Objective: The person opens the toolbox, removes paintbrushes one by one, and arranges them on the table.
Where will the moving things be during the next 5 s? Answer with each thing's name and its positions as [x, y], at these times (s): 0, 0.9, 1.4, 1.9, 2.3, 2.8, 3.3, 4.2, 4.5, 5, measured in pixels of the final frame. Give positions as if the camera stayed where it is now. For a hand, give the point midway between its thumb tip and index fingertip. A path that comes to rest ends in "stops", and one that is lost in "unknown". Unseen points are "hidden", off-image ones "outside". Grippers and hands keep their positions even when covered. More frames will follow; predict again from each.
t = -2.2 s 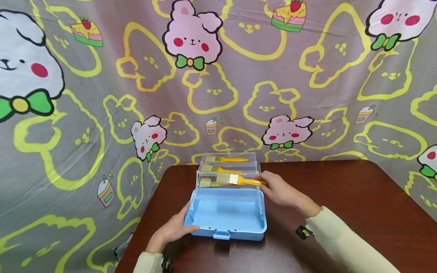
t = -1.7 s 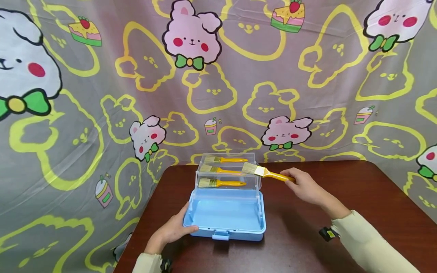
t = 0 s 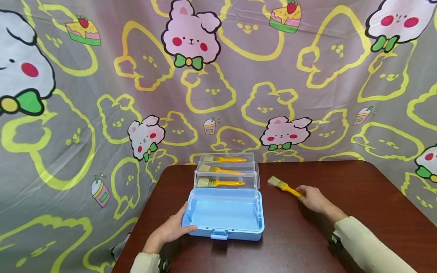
yellow-handled paintbrush: [285, 187] [279, 195] [276, 196] [274, 195] [274, 195] [274, 196] [274, 195] [273, 189] stops
right hand: [297, 195] [283, 206] [278, 208] [276, 208] [275, 208] [275, 208] [275, 208] [266, 192] [255, 189] [243, 187]

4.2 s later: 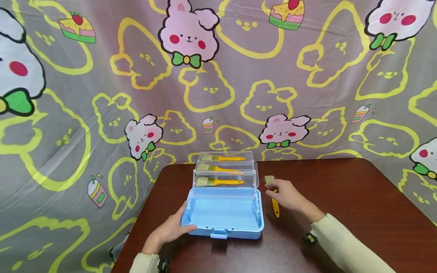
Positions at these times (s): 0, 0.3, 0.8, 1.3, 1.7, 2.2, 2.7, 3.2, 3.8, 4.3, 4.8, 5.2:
right hand: [265, 191] [254, 188] [242, 186] [239, 186] [238, 187] [237, 187] [234, 188] [233, 189] [230, 188] [229, 188] [233, 188] [234, 189]

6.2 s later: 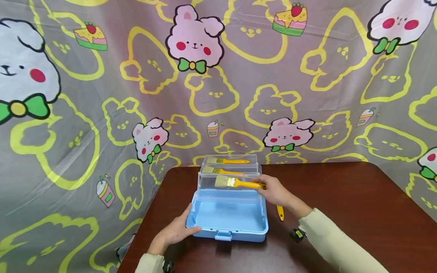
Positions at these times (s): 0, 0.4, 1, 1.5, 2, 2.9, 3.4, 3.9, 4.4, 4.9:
yellow-handled paintbrush: [240, 184] [255, 179] [276, 179] [292, 185] [302, 190] [299, 193] [298, 198] [295, 200] stops
right hand: [253, 187] [269, 184] [293, 185] [309, 191] [316, 195] [312, 201] [311, 208] [304, 212] [299, 212] [297, 212]

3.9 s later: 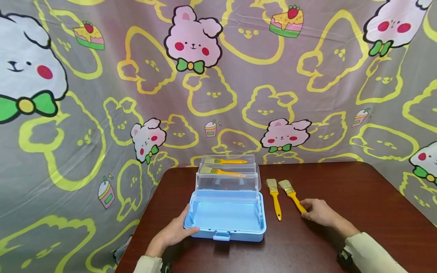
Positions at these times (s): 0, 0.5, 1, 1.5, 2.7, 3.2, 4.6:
yellow-handled paintbrush: [294, 196] [291, 196] [292, 197] [291, 196] [283, 187] stops
right hand: [301, 211] [296, 211] [294, 211] [293, 211] [277, 186] [255, 174] [238, 178]

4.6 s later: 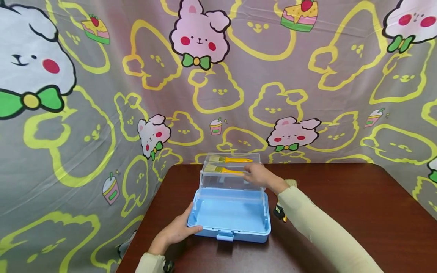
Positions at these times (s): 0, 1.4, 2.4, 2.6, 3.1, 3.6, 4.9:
yellow-handled paintbrush: [225, 170] [226, 170] [233, 169] [234, 169] [239, 168] [250, 167] [305, 177]
right hand: [244, 177] [236, 172] [241, 172] [244, 171] [251, 171] [263, 172] [322, 184]

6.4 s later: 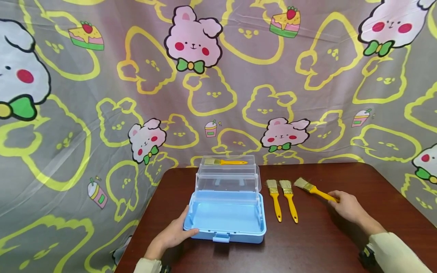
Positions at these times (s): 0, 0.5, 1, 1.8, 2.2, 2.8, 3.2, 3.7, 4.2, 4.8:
yellow-handled paintbrush: [315, 190] [314, 193] [311, 196] [307, 199] [305, 199] [304, 198] [304, 197] [306, 203] stops
right hand: [330, 200] [327, 205] [323, 212] [312, 215] [310, 215] [309, 215] [308, 214] [308, 205] [295, 191] [274, 182]

